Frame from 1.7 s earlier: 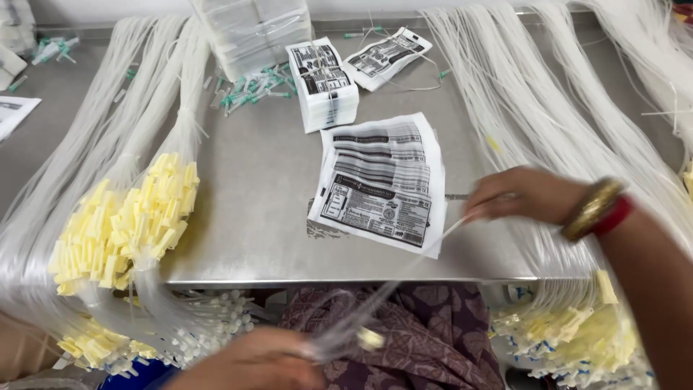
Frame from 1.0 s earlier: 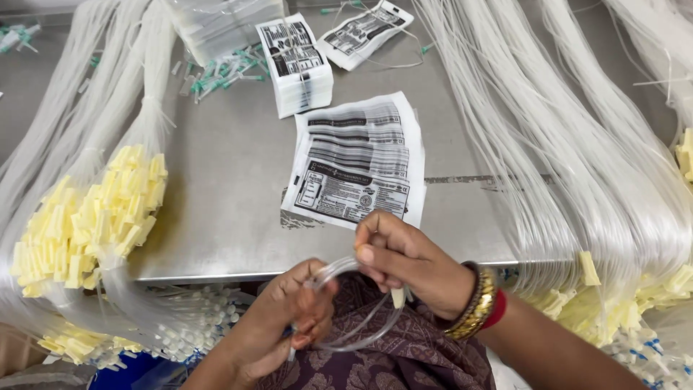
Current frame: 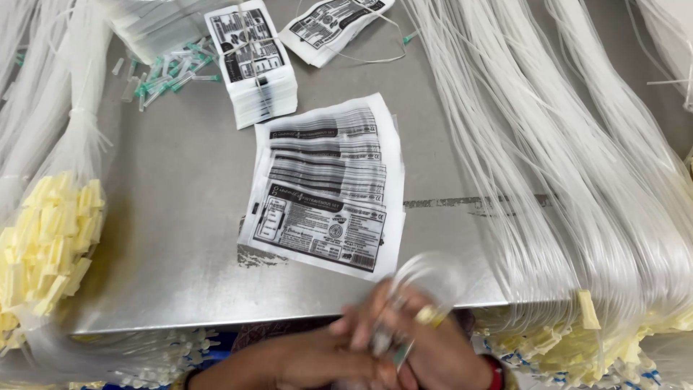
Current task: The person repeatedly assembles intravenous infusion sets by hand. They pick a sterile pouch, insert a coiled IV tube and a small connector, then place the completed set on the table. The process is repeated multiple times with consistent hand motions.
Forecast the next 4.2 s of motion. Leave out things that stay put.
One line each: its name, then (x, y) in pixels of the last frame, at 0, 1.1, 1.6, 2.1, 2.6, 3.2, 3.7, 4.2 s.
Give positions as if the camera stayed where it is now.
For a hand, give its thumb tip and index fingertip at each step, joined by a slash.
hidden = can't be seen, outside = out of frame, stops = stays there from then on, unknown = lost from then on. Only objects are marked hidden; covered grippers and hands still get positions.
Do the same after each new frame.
clear IV tube set: (414, 305) (482, 238) (460, 247) (466, 250) (465, 253) (447, 263) (463, 273) (430, 290)
printed sterile pouch: (321, 229) (308, 236) (307, 245) (312, 245) (310, 246) (322, 259) (310, 286) (310, 287)
left hand: (380, 369)/(392, 374) (381, 258)/(376, 248) (379, 263)/(371, 261) (385, 269)/(378, 263) (378, 262)/(373, 257) (384, 275)/(379, 271) (383, 283)/(375, 278) (381, 291)/(373, 287)
right hand: (386, 313)/(374, 320) (484, 216)/(480, 206) (446, 224)/(452, 219) (457, 226)/(458, 225) (453, 230)/(460, 228) (433, 241)/(415, 233) (468, 243)/(439, 242) (393, 274)/(399, 235)

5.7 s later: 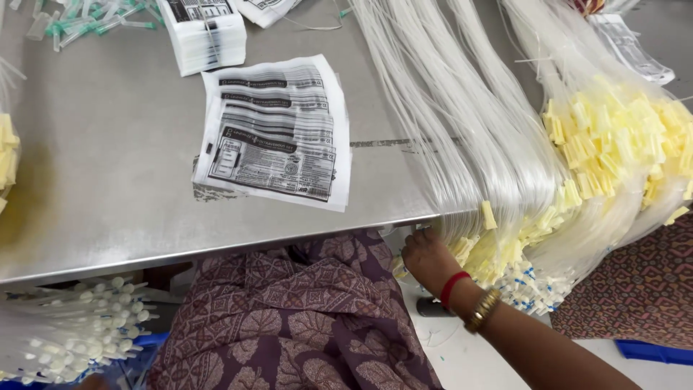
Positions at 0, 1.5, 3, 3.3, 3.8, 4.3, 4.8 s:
clear IV tube set: hidden (355, 229) (282, 263) (78, 224) (314, 276) (324, 242) (358, 233)
left hand: (129, 372)/(124, 358) (305, 307)/(326, 287) (245, 299)/(265, 302) (17, 287)/(72, 282) (286, 258)/(296, 292) (330, 271)/(323, 249) (345, 281)/(353, 279)
right hand: (419, 260)/(414, 255) (396, 202)/(383, 191) (336, 291)/(340, 285) (372, 233)/(367, 241) (338, 241)/(337, 242) (352, 209)/(323, 194) (363, 237)/(323, 234)

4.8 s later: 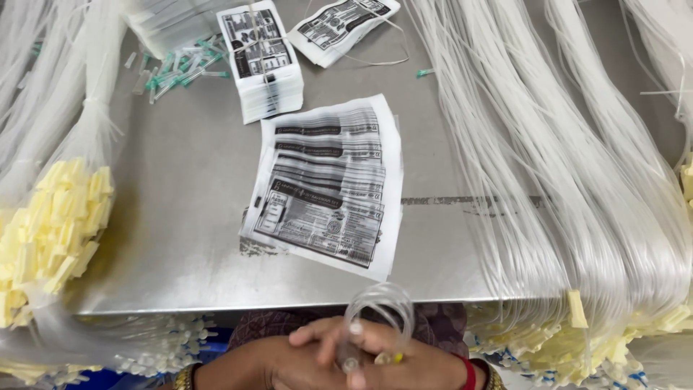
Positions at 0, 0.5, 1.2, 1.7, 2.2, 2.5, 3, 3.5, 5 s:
clear IV tube set: (379, 325) (481, 232) (475, 230) (474, 229) (468, 232) (455, 227) (427, 257) (382, 309) hidden
printed sterile pouch: (319, 230) (314, 219) (309, 220) (312, 218) (311, 222) (314, 228) (315, 249) (308, 320) hidden
left hand: (363, 373)/(380, 363) (396, 257)/(375, 232) (385, 255)/(376, 236) (377, 246)/(374, 241) (376, 249)/(380, 233) (384, 250)/(387, 233) (384, 257)/(385, 252) (380, 300)/(376, 297) outside/(347, 352)
right hand: (360, 361)/(326, 335) (476, 212)/(467, 213) (469, 209)/(465, 200) (466, 208)/(462, 199) (446, 209)/(446, 210) (444, 204)/(438, 204) (391, 257)/(410, 206) (429, 332)/(433, 283) (373, 362)/(367, 326)

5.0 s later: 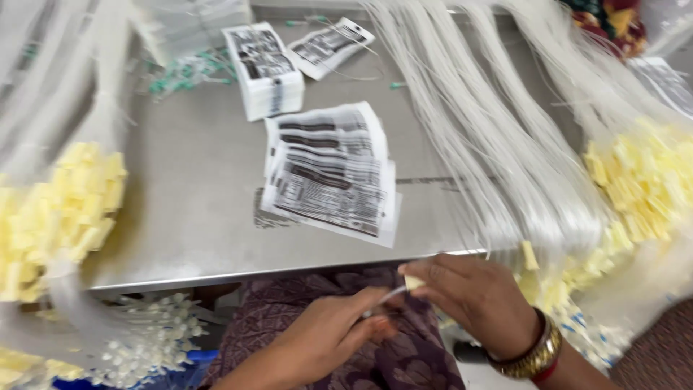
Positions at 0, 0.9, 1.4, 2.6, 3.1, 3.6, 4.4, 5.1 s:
clear IV tube set: (395, 292) (258, 289) (196, 266) (358, 273) (387, 270) (471, 199) (449, 201) (439, 207)
printed sterile pouch: (328, 200) (328, 200) (328, 200) (328, 200) (328, 200) (338, 187) (336, 191) (344, 208)
left hand: (384, 325)/(389, 296) (204, 287)/(225, 300) (199, 300)/(215, 304) (366, 293)/(358, 252) (381, 305)/(394, 312) (402, 218)/(390, 201) (389, 211)/(392, 202) (401, 214)/(400, 207)
right hand: (416, 294)/(409, 266) (441, 211)/(436, 214) (431, 226)/(427, 231) (380, 244)/(365, 231) (391, 264)/(360, 229) (475, 184)/(459, 184) (452, 184)/(439, 185) (426, 190)/(410, 186)

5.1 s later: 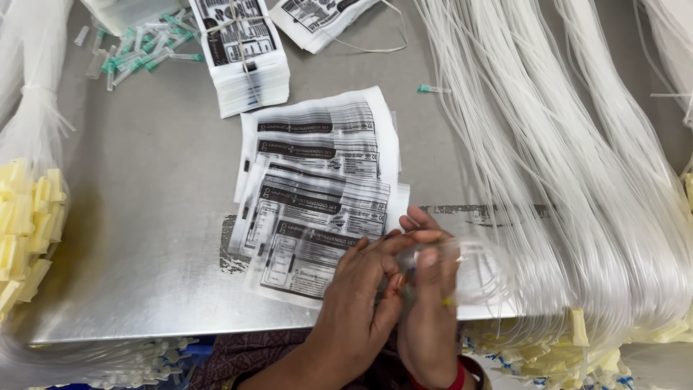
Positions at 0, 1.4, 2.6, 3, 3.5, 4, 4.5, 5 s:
clear IV tube set: hidden hidden (398, 352) outside (156, 305) (131, 381) outside outside
left hand: (397, 281)/(396, 269) (195, 361)/(192, 348) outside outside/(280, 336) (57, 371)/(83, 367) outside outside outside
right hand: (436, 249)/(415, 225) (450, 334)/(438, 325) (501, 329)/(486, 322) outside/(292, 388) (406, 363)/(403, 350) (469, 308)/(450, 301) (441, 364)/(418, 355) outside

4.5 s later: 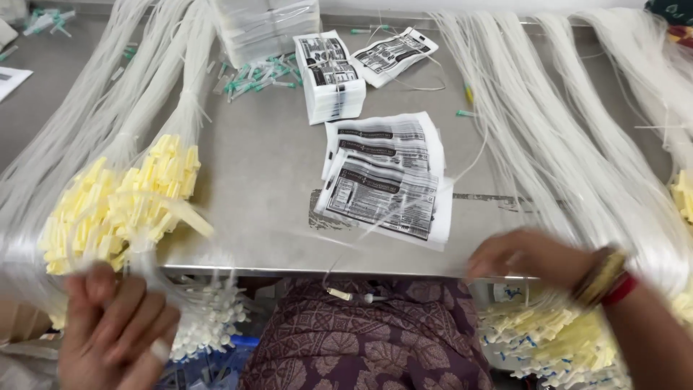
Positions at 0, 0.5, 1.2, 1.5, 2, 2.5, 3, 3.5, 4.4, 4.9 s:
clear IV tube set: (152, 222) (234, 240) (375, 300) (372, 296) (456, 225) (510, 202) (499, 193) (481, 202) (389, 238) (244, 358)
printed sterile pouch: (382, 198) (382, 198) (382, 198) (382, 198) (382, 198) (379, 180) (383, 181) (384, 188) (375, 226) (244, 358)
clear IV tube set: (346, 295) (346, 295) (346, 295) (346, 295) (346, 295) (346, 295) (346, 295) hidden hidden (380, 278)
left hand: (173, 298)/(190, 317) (194, 272)/(217, 296) (369, 310)/(364, 281) (385, 330)/(399, 308) (398, 272)/(403, 287) (442, 214)/(425, 204) (427, 202)/(426, 198) (436, 206)/(434, 206) (438, 234)/(441, 215) (241, 358)/(235, 337)
right hand: (475, 286)/(456, 284) (462, 303)/(448, 307) (386, 251)/(368, 242) (378, 259)/(356, 220) (454, 207)/(443, 209) (523, 183)/(512, 185) (507, 176)/(495, 178) (472, 184)/(458, 182) (428, 270)/(438, 250) (367, 301)/(372, 284)

